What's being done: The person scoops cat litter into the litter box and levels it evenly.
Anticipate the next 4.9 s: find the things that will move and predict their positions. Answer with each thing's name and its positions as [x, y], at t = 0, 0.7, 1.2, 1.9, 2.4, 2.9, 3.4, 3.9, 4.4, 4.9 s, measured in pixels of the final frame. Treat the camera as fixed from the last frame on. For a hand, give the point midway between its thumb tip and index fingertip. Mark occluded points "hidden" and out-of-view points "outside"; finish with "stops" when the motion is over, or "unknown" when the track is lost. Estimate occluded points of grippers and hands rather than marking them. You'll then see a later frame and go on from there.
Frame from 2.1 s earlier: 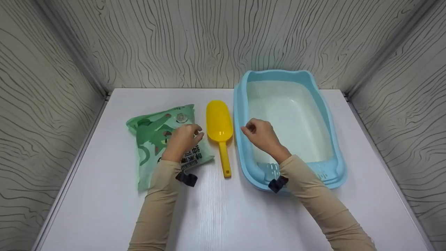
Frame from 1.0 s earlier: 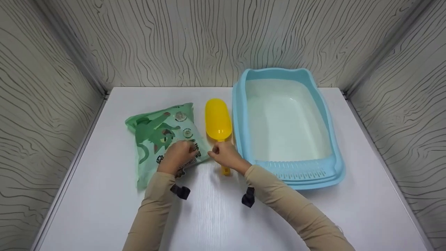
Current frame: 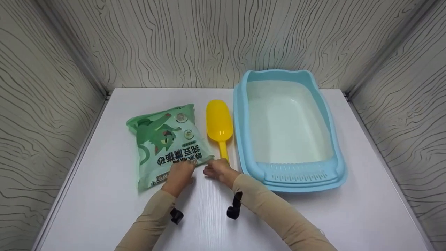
left hand: [195, 179] [189, 176] [188, 176] [185, 175] [186, 177] [190, 183] [187, 185] [189, 179] [186, 181] [188, 185]

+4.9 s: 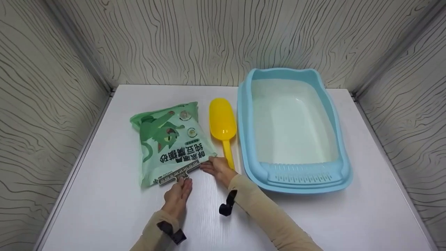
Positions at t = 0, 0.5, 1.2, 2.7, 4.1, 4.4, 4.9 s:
metal bag clip: [180, 173] [184, 182] [192, 188] stops
left hand: [190, 183] [193, 194] [198, 198] [193, 198] [180, 169] stops

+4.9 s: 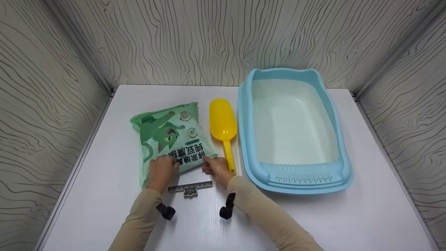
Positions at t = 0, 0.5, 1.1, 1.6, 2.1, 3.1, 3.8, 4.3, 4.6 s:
left hand: [183, 171] [188, 177] [191, 179] [189, 178] [187, 177] [182, 167] [180, 157] [181, 155] [182, 152]
right hand: [209, 165] [207, 169] [205, 174] [210, 175] [214, 174] [215, 173] [208, 176] [207, 174] [208, 171]

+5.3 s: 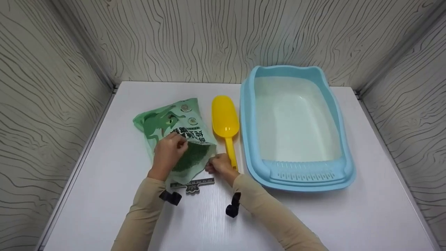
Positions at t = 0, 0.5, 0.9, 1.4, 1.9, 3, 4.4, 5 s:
yellow plastic scoop: [226, 125] [226, 125] [226, 125] [226, 125] [226, 125] [227, 120] [220, 116] [225, 126]
right hand: [214, 168] [219, 165] [225, 157] [235, 152] [237, 156] [234, 152] [242, 143] [257, 146]

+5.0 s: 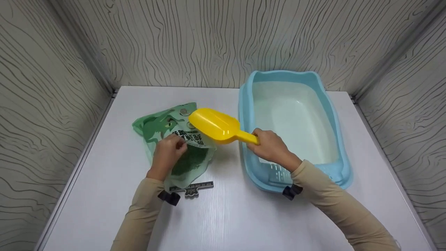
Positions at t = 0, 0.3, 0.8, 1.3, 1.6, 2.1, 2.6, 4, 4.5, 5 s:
green cat litter bag: [176, 142] [176, 142] [176, 141] [176, 141] [175, 140] [176, 138] [177, 137] [176, 138] [176, 138] [175, 129]
yellow plastic scoop: [224, 130] [228, 138] [231, 154] [221, 165] [223, 168] [223, 172] [221, 174] [203, 166] [204, 168] [205, 159]
left hand: [190, 150] [190, 149] [190, 149] [191, 145] [190, 142] [193, 135] [194, 135] [191, 149] [193, 143] [192, 133]
right hand: [256, 149] [264, 154] [272, 165] [259, 177] [257, 181] [256, 183] [251, 187] [228, 190] [229, 191] [226, 182]

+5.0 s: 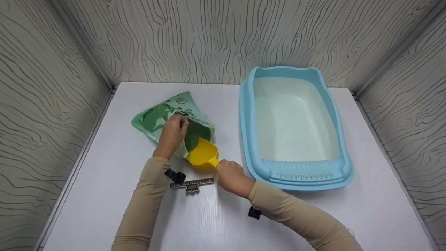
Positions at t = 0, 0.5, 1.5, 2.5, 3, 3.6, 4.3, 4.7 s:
yellow plastic scoop: [206, 155] [207, 157] [208, 157] [210, 155] [211, 154] [218, 151] [231, 145] [239, 138]
right hand: [227, 179] [230, 180] [232, 184] [234, 183] [238, 182] [251, 176] [266, 167] [274, 161]

